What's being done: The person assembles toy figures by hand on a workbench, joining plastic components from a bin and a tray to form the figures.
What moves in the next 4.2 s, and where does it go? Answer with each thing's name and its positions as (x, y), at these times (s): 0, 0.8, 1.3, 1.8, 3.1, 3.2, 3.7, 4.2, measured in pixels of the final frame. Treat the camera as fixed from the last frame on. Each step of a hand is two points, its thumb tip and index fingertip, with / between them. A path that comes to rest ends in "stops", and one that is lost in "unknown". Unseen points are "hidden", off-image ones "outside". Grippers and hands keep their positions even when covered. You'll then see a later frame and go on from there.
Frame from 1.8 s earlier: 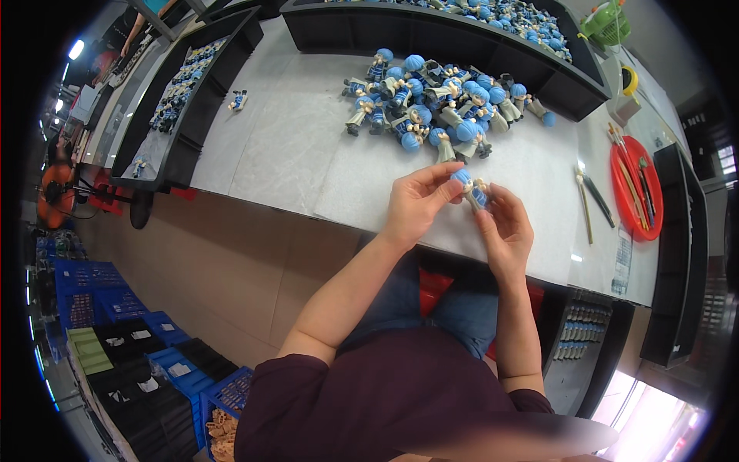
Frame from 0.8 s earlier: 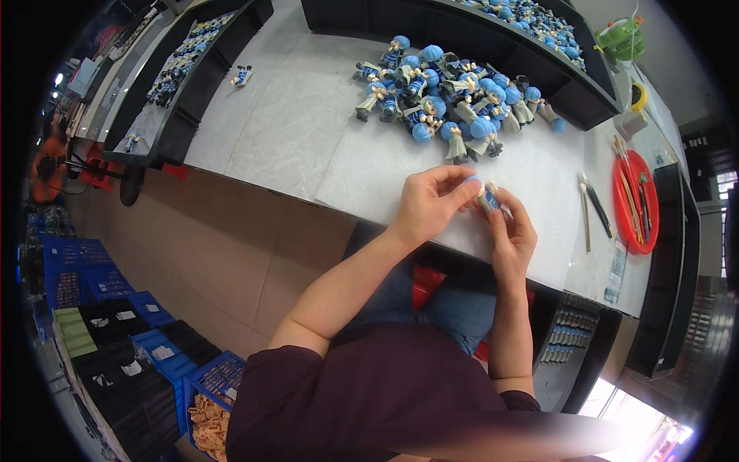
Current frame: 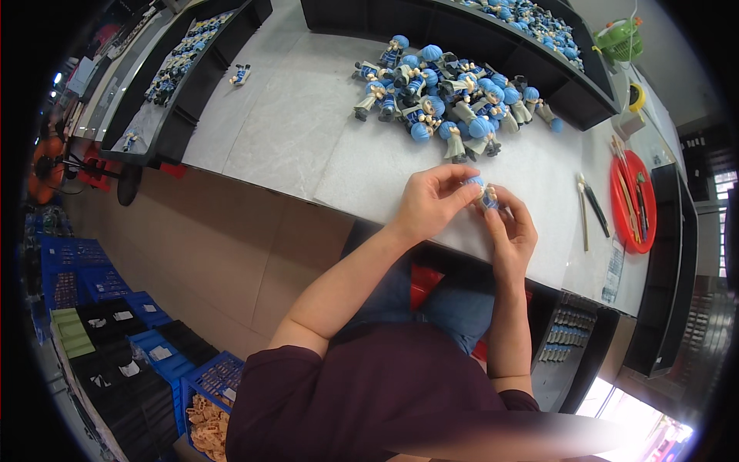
right hand: (490, 210)/(494, 193) (491, 211)/(491, 196) (491, 212)/(492, 196) (484, 213)/(500, 189) (491, 209)/(487, 198) (491, 209)/(487, 198) (491, 209)/(501, 190) (486, 218)/(513, 186)

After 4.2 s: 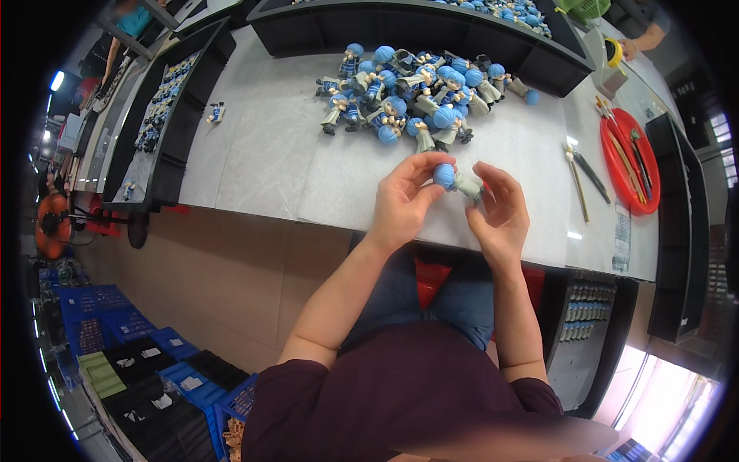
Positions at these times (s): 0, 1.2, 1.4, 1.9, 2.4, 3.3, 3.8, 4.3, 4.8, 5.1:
blue-haired toy figure: (458, 181) (460, 193) (462, 193) (462, 194) (462, 189) (462, 189) (458, 181) (188, 119) (138, 126) (152, 130)
left hand: (442, 190)/(446, 159) (448, 180)/(454, 170) (448, 179)/(454, 173) (447, 180)/(454, 176) (449, 178)/(453, 167) (447, 183)/(453, 168) (447, 187)/(447, 163) (167, 116)/(177, 103) (134, 132)/(131, 128) (149, 133)/(149, 127)
right hand: (469, 207)/(490, 169) (473, 194)/(472, 182) (475, 192)/(477, 186) (474, 193)/(490, 195) (477, 191)/(479, 178) (477, 193)/(471, 185) (494, 188)/(491, 168) (494, 189)/(495, 171) (497, 194)/(500, 176) (491, 198)/(494, 183)

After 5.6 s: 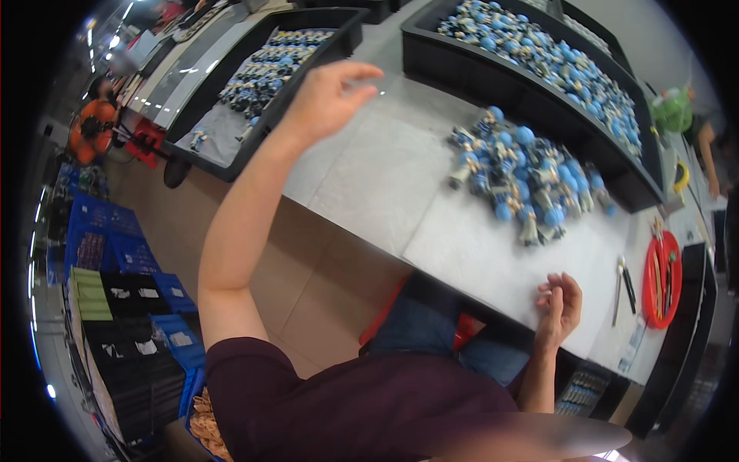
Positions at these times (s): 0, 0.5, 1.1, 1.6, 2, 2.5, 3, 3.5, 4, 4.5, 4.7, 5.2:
blue-haired toy figure: (463, 170) (468, 158) (525, 254) (531, 270) stops
left hand: (370, 88)/(376, 73) (455, 174)/(450, 152) (522, 268)/(531, 224) (533, 287)/(547, 246) (529, 275)/(540, 241) (527, 261)/(530, 238) (525, 259)/(525, 250) (521, 249)/(528, 238) (514, 245)/(527, 232) (522, 251)/(527, 234) stops
right hand: (558, 290)/(563, 275) outside outside outside (536, 294)/(554, 272) (533, 283)/(543, 263) (532, 282)/(540, 267) (532, 286)/(545, 265) (527, 289)/(543, 267) (544, 283)/(540, 270) (537, 285)/(540, 268) (532, 288)/(542, 268)

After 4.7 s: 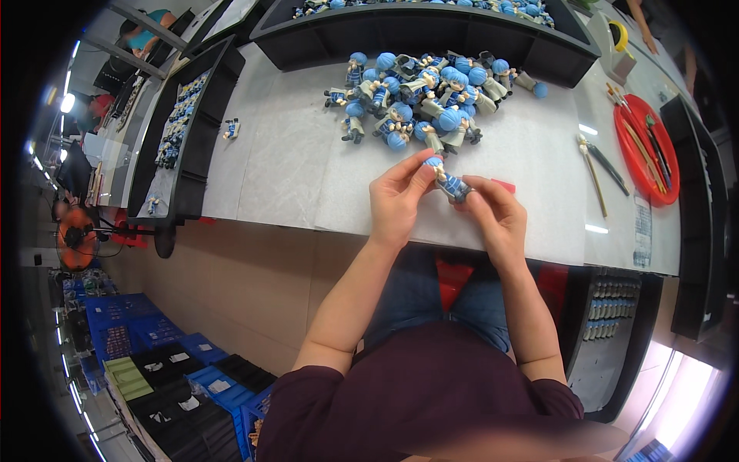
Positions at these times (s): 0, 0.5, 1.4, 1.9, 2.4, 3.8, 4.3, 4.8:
dark craft knife: (607, 166) (607, 166) (607, 166) (607, 166) (607, 163) (481, 204) stops
left hand: (428, 169)/(433, 152) (427, 166)/(434, 152) (435, 176)/(446, 158) (448, 196)/(458, 171) (456, 197)/(460, 174) (453, 193)/(453, 170) stops
right hand: (467, 199)/(466, 180) (461, 205)/(468, 179) (466, 202)/(479, 173) (471, 200)/(485, 169) (598, 182)/(606, 169) (492, 220)/(489, 199) (492, 214)/(487, 195) (491, 214)/(487, 195)

